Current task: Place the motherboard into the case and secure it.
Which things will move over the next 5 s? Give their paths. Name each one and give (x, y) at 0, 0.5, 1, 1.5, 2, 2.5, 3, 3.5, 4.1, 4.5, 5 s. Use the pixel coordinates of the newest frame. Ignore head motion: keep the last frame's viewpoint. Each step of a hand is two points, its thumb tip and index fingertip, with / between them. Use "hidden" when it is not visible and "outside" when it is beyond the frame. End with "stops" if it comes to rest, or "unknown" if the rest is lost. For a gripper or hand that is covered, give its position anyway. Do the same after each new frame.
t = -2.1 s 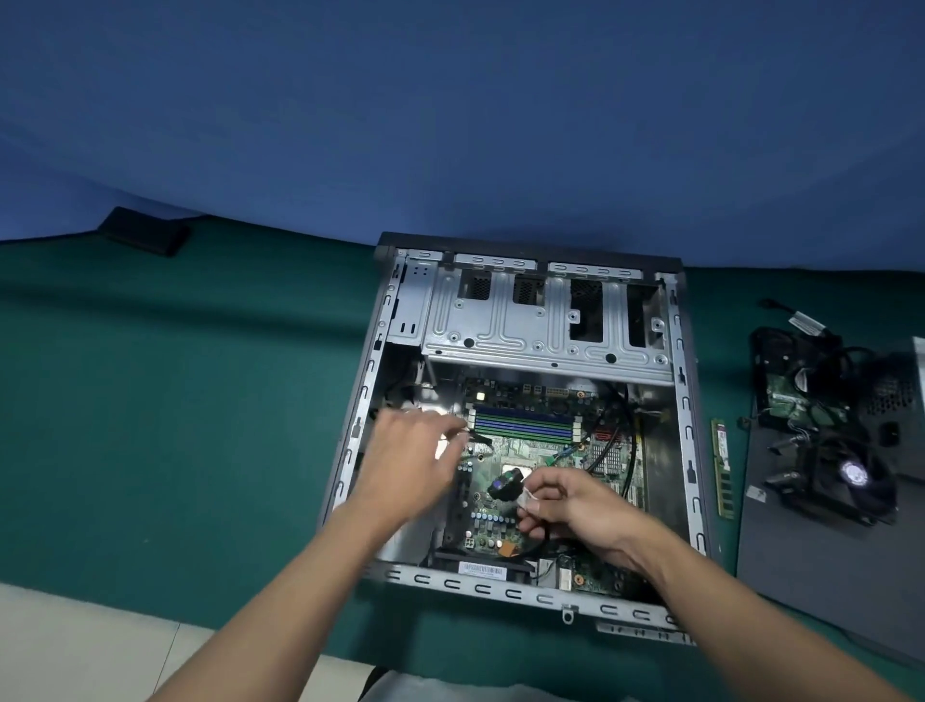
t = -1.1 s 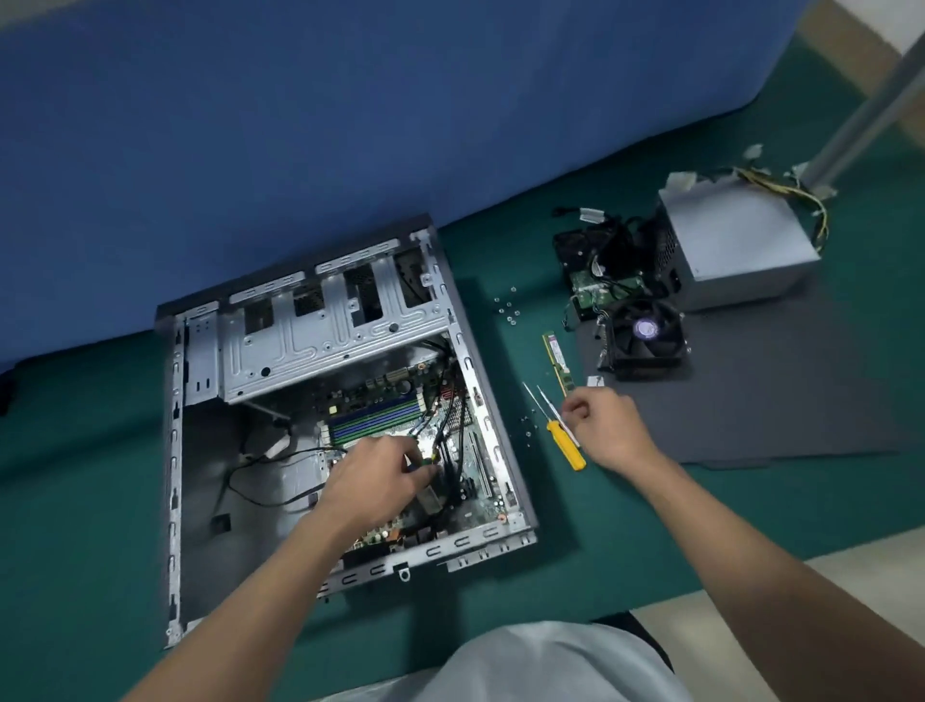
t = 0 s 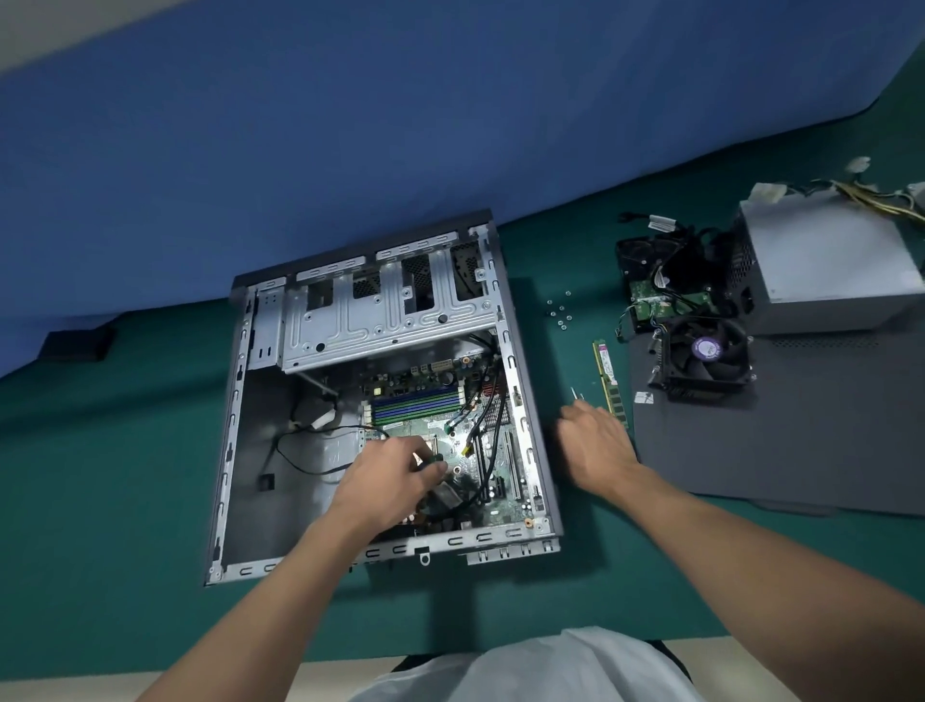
small green port module with black cable: (441, 485) (374, 475) (356, 488) (364, 499) hidden hidden hidden hidden hidden hidden hidden
left hand: (445, 459)/(433, 466) (379, 464)/(371, 475) (354, 492)/(366, 481) (359, 498)/(356, 501) (355, 499)/(362, 508) (360, 511)/(362, 509) (352, 527)/(356, 512) (359, 514)/(365, 496) (356, 521)/(364, 507) (365, 512)/(374, 505) (372, 503)/(381, 495)
right hand: (596, 449)/(570, 447) (534, 367)/(534, 363) (378, 462)/(368, 453) (376, 574)/(360, 568) (418, 601)/(403, 596) (426, 604)/(414, 598) (412, 592)/(406, 597) (395, 580)/(393, 580) (385, 565)/(382, 564) stops

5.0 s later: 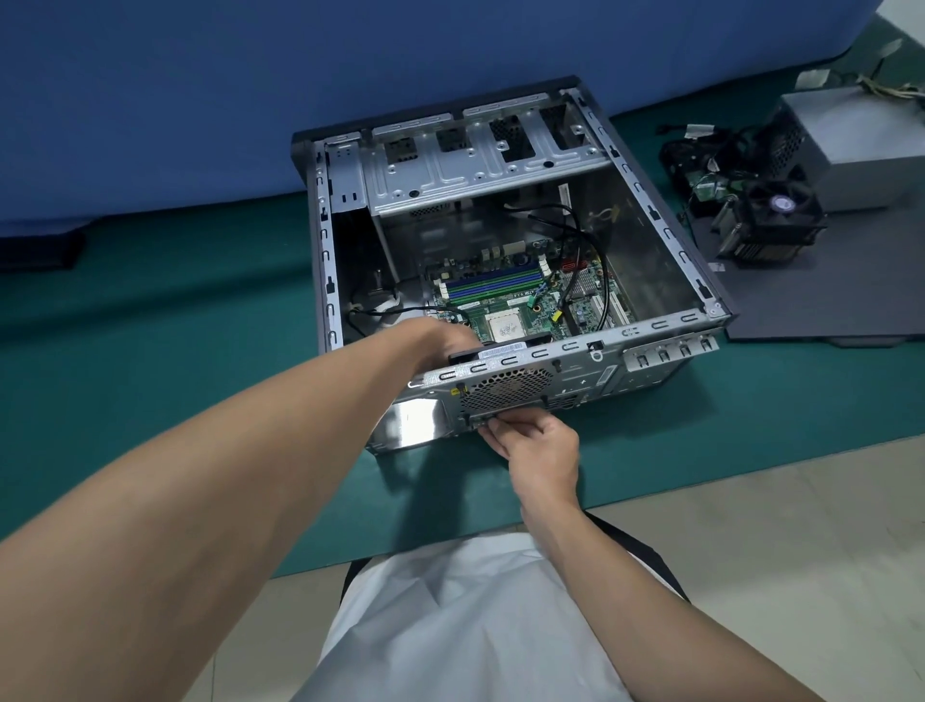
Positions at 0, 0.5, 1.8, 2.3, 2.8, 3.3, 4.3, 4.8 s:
slim silver screwdriver: hidden hidden hidden (671, 281) (671, 281) (683, 284) (706, 392) (577, 476)
right hand: (487, 427)/(492, 420) (491, 423)/(507, 415) (669, 404)/(641, 409) (713, 295)/(700, 298) (694, 284)/(693, 276) (707, 300)/(708, 295) (706, 365)/(697, 377) (581, 454)/(572, 456)

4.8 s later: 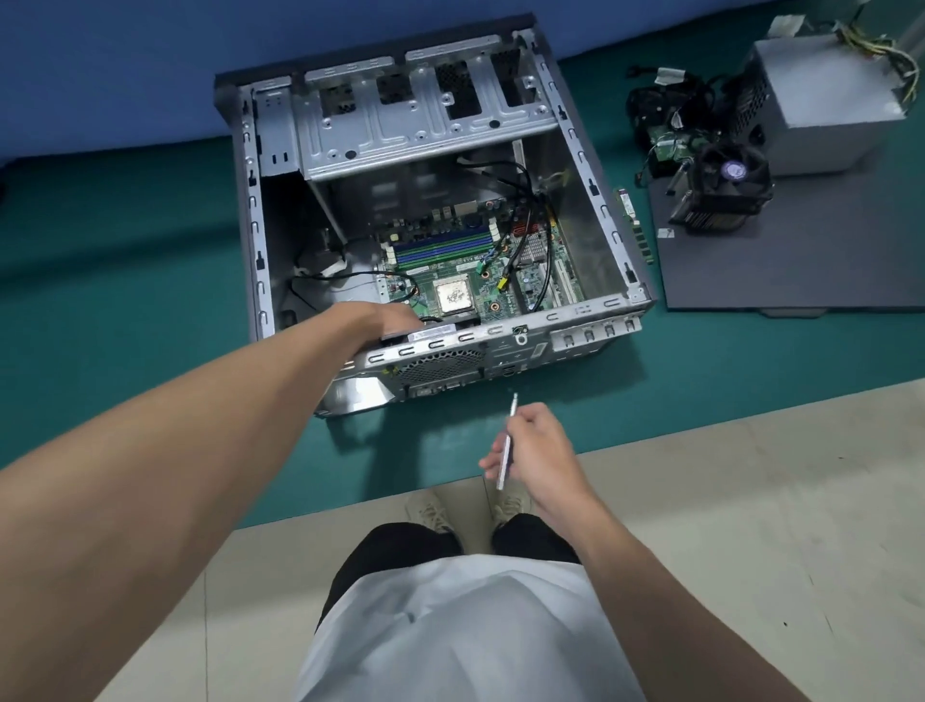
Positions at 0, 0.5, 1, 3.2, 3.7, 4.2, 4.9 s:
slim silver screwdriver: (507, 443) (448, 423) (445, 401) (453, 435) (445, 402) stops
right hand: (513, 423)/(504, 424) (445, 414)/(434, 413) (444, 393)/(437, 390) (438, 403)/(430, 409) (437, 409)/(438, 413) (438, 409)/(440, 421) (436, 401)/(437, 416)

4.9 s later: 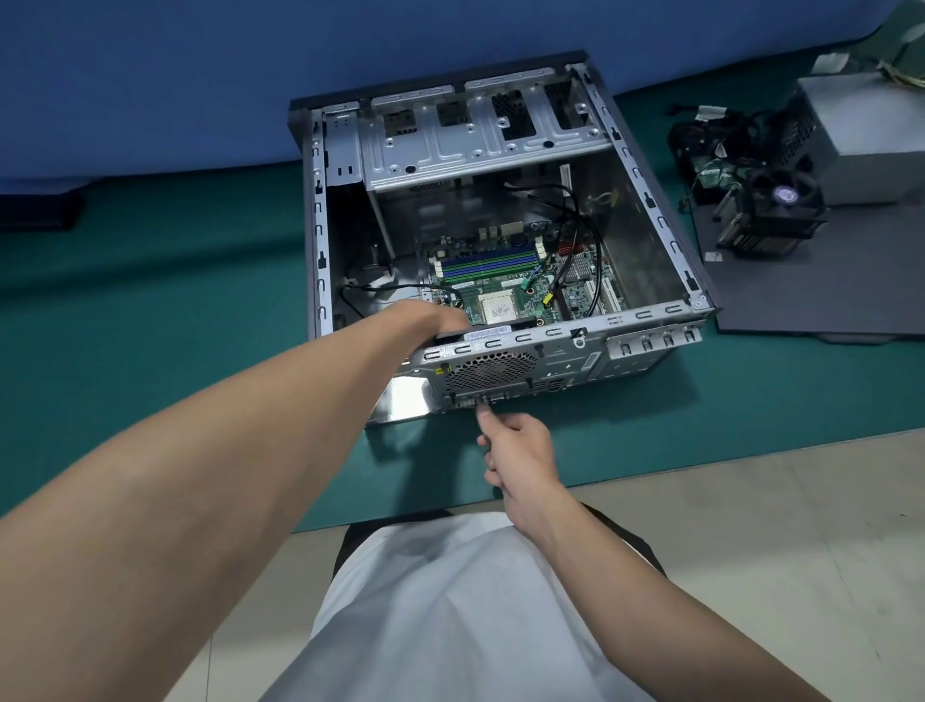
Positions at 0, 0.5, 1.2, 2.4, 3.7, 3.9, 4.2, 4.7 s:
left hand: (452, 322)/(447, 308) (447, 346)/(443, 334) (447, 350)/(448, 350) (446, 348)/(450, 350) (451, 346)/(450, 356) stops

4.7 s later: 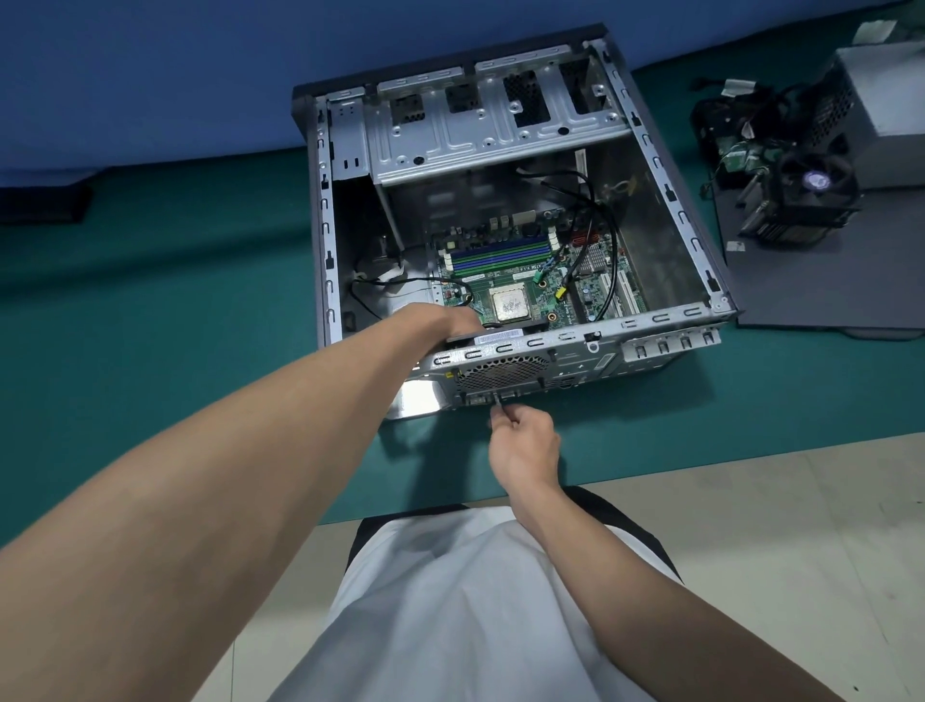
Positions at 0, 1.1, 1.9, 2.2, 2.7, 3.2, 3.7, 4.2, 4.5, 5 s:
slim silver screwdriver: (502, 408) (503, 434) (500, 428) (510, 438) (508, 257) (475, 206) (455, 228) stops
left hand: (465, 339)/(465, 351) (463, 331)/(463, 345) (465, 334)/(464, 345) (479, 337)/(470, 348) (412, 256)/(423, 239) (378, 238)/(320, 150) (363, 245)/(321, 159) stops
right hand: (499, 404)/(485, 421) (491, 417)/(480, 418) (493, 416)/(485, 419) (496, 414)/(489, 426) (485, 265)/(505, 291) (471, 212)/(493, 224) (445, 235)/(478, 256) (466, 246)/(478, 260) (478, 238)/(484, 246) (469, 239)/(482, 254)

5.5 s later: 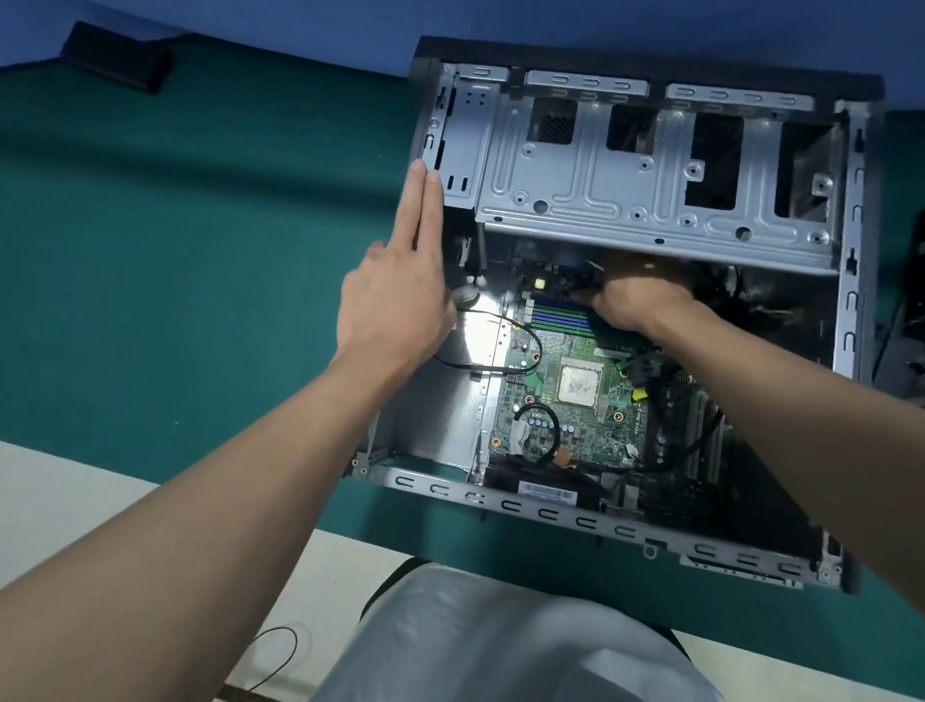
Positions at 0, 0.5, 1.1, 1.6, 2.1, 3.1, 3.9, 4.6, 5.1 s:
slim silver screwdriver: (597, 266) (625, 291) (797, 347) (824, 423) (771, 389) (822, 423) (597, 355) (601, 301) (584, 275)
left hand: (441, 288)/(425, 175) (446, 284)/(426, 172) (623, 307)/(638, 203) (899, 345)/(787, 232) (895, 352)/(786, 234) (822, 320)/(859, 299) (519, 266)/(520, 263) (520, 260)/(520, 250) (519, 261)/(515, 250)
right hand: (593, 293)/(610, 297) (597, 313)/(636, 326) (786, 343)/(770, 345) (812, 425)/(807, 429) (803, 412)/(774, 402) (846, 315)/(804, 307) (574, 310)/(561, 309) (585, 307)/(583, 312) (590, 278)/(584, 289)

